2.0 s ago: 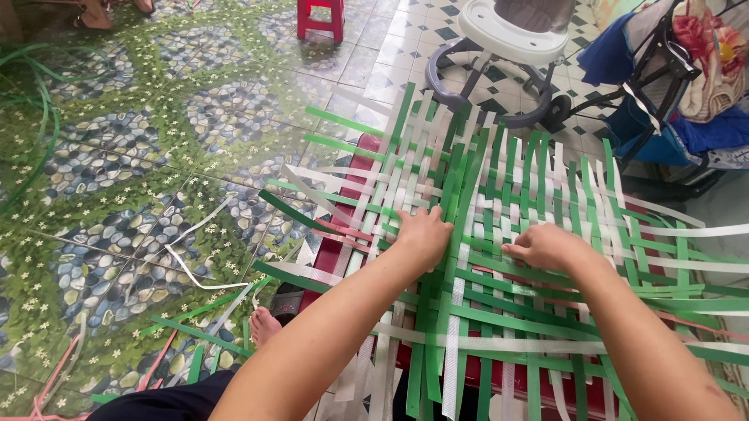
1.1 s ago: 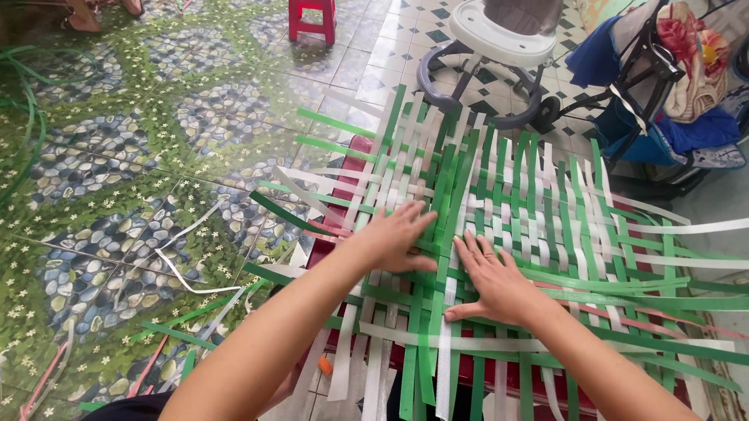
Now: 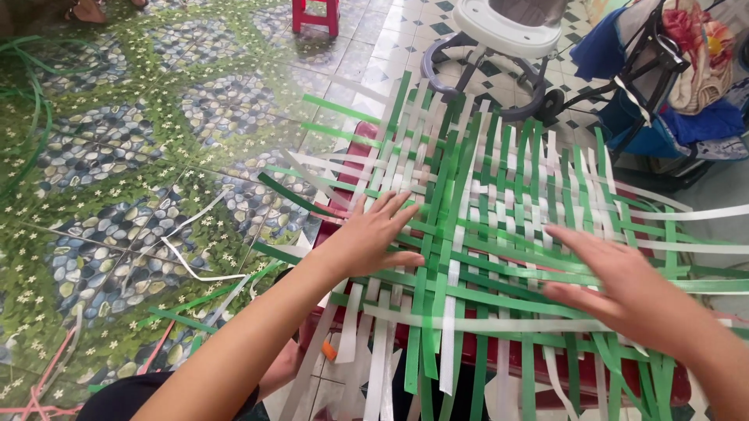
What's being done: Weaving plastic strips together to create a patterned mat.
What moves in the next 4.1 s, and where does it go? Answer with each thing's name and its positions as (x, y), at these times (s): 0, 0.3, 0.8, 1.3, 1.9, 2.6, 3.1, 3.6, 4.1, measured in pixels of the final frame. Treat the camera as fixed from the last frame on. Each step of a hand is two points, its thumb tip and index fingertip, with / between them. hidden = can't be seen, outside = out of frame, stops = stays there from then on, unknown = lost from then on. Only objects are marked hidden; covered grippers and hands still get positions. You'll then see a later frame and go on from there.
small woven panel of green and white strips: (439, 236) (439, 254) (439, 254) (440, 259) (441, 254) (442, 253) (443, 254) (449, 248) (446, 237)
left hand: (425, 267)/(422, 207) (409, 285)/(414, 259) (363, 319)/(403, 344) (298, 379)/(383, 394) (292, 379)/(378, 394) (302, 378)/(383, 389) (301, 379)/(383, 391) (299, 374)/(381, 390) (299, 372)/(381, 386)
right hand: (542, 294)/(542, 230) (541, 413)/(528, 350) (465, 348)/(447, 350) (450, 340)/(447, 335) (465, 295)/(447, 298) (434, 313)/(435, 309) (433, 328)/(442, 308) (438, 327)/(444, 303) (435, 313)/(440, 293)

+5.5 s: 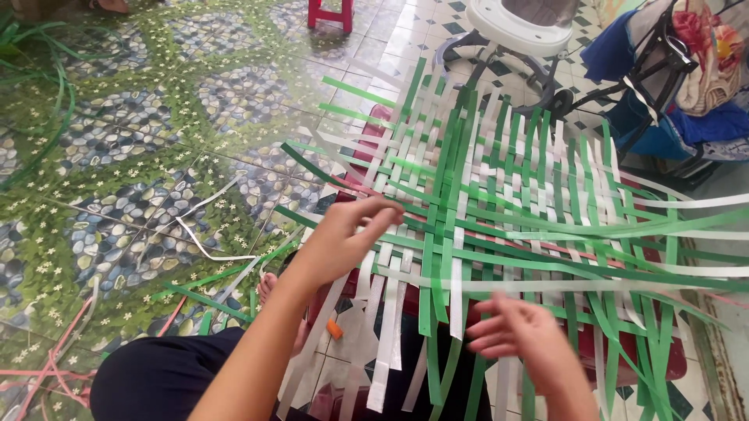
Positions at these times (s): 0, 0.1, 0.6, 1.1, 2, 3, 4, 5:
left hand: (396, 215)/(409, 220) (418, 214)/(425, 208) (434, 224)/(434, 200) (432, 226)/(432, 195) (425, 244)/(438, 195) (415, 255)/(428, 215) (414, 245)/(431, 216) (414, 245)/(432, 217)
right hand: (496, 288)/(474, 306) (518, 256)/(497, 264) (490, 211)/(483, 212) (491, 202)/(478, 209) (464, 261)/(475, 207) (488, 202)/(483, 191) (496, 209)/(486, 194) (451, 217)/(467, 195)

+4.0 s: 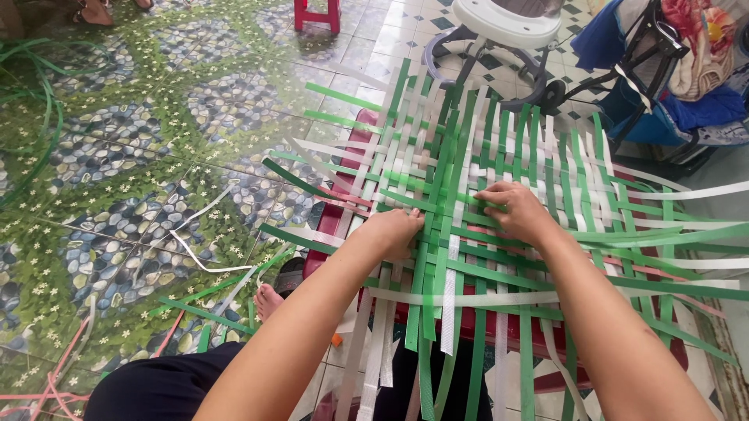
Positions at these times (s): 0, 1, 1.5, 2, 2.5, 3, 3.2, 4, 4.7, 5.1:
small woven panel of green and white strips: (441, 222) (436, 226) (438, 227) (436, 230) (429, 235) stops
left hand: (404, 252)/(421, 221) (405, 252)/(422, 222) (393, 248)/(404, 221) (212, 339)/(218, 329) (336, 388)/(333, 397) (332, 384)/(326, 389) (333, 387)/(328, 392) (336, 404)/(326, 405) (339, 387)/(336, 390) (338, 387)/(337, 389)
right hand: (485, 211)/(475, 196) (440, 223)/(456, 199) (434, 228)/(455, 198) (437, 226)/(458, 195) (432, 229)/(455, 195) stops

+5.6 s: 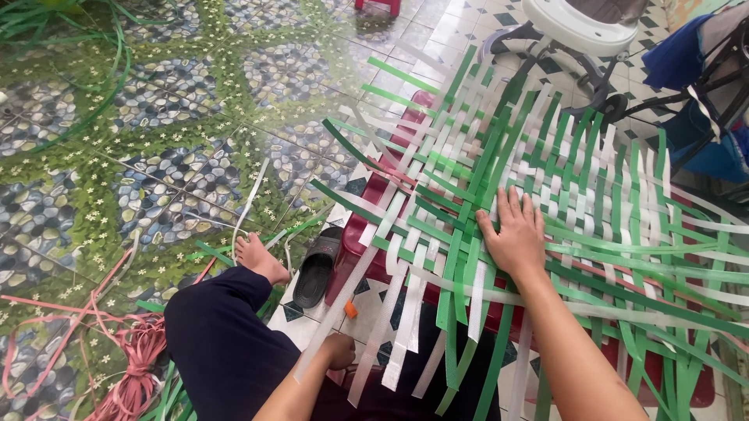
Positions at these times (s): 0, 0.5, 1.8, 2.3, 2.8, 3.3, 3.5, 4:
long white plastic strip: (249, 201) (249, 201) (185, 158) (190, 176) (198, 219) (243, 8) (404, 60) (631, 133)
left hand: (348, 353)/(347, 357) (347, 356)/(345, 362) (216, 213)/(173, 222) (201, 201)/(191, 201) (197, 207)/(196, 214) (220, 65)/(211, 45) (391, 54)/(400, 31) (543, 135)/(604, 125)
right hand: (478, 212)/(500, 187) (478, 212)/(500, 187) (482, 210)/(503, 185) (486, 208)/(507, 183) (484, 208)/(506, 184) (487, 209)/(506, 185) (538, 189)/(529, 179) (664, 107)/(596, 122)

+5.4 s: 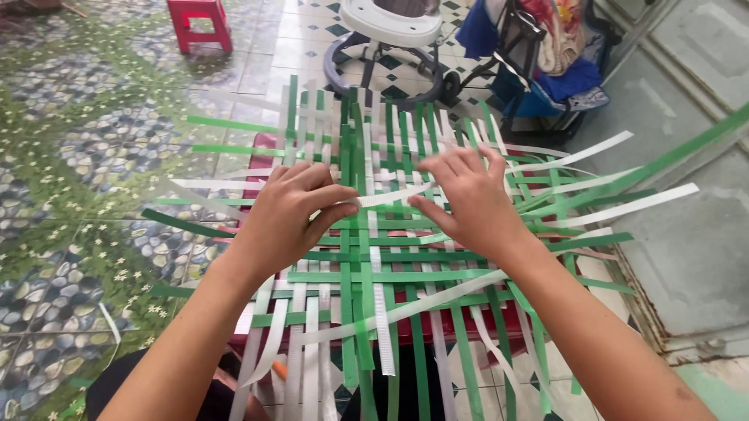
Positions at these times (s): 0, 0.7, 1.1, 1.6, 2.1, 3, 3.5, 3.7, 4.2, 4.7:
long white plastic strip: (415, 191) (439, 175) (505, 110) (495, 65) (420, 111) (405, 150) (388, 144) (383, 143) (378, 143) (379, 127)
left hand: (355, 206)/(357, 199) (333, 182)/(337, 174) (327, 191)/(325, 175) (355, 233)/(342, 195) (352, 234)/(347, 201) (365, 244)/(358, 205) (367, 248)/(356, 206) (367, 248)/(355, 206) (367, 248)/(353, 207) (369, 242)/(352, 203)
right hand: (411, 201)/(416, 167) (449, 172)/(456, 179) (505, 112)/(499, 109) (431, 55)/(438, 59) (388, 107)/(399, 111) (398, 157)/(398, 157) (379, 146)/(395, 157) (370, 151)/(381, 158) (358, 158)/(379, 154) (362, 147)/(371, 146)

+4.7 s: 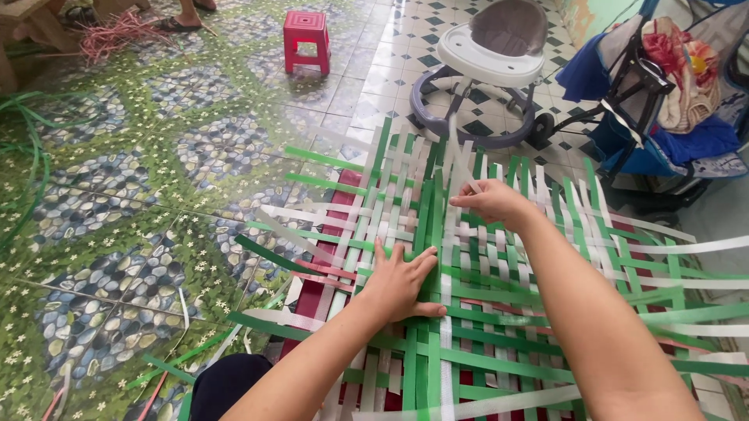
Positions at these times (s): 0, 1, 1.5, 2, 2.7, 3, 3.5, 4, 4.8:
long white plastic strip: (474, 187) (469, 188) (498, 143) (475, 220) (464, 233) (448, 221) (446, 224) (449, 222) (452, 225)
left hand: (444, 310)/(431, 262) (439, 265)/(442, 231) (447, 273)/(446, 235) (436, 263)/(447, 231) (435, 251)/(426, 229) (433, 246)/(428, 229) (433, 242)/(431, 227) (435, 242)/(430, 223) (429, 240)/(425, 226)
right hand: (452, 205)/(461, 204) (446, 202)/(452, 200) (484, 140)/(489, 153) (460, 199)/(471, 227) (447, 220)/(460, 234) (429, 215)/(435, 210) (430, 209)/(449, 227) (439, 214)/(457, 232) (436, 235)/(457, 237)

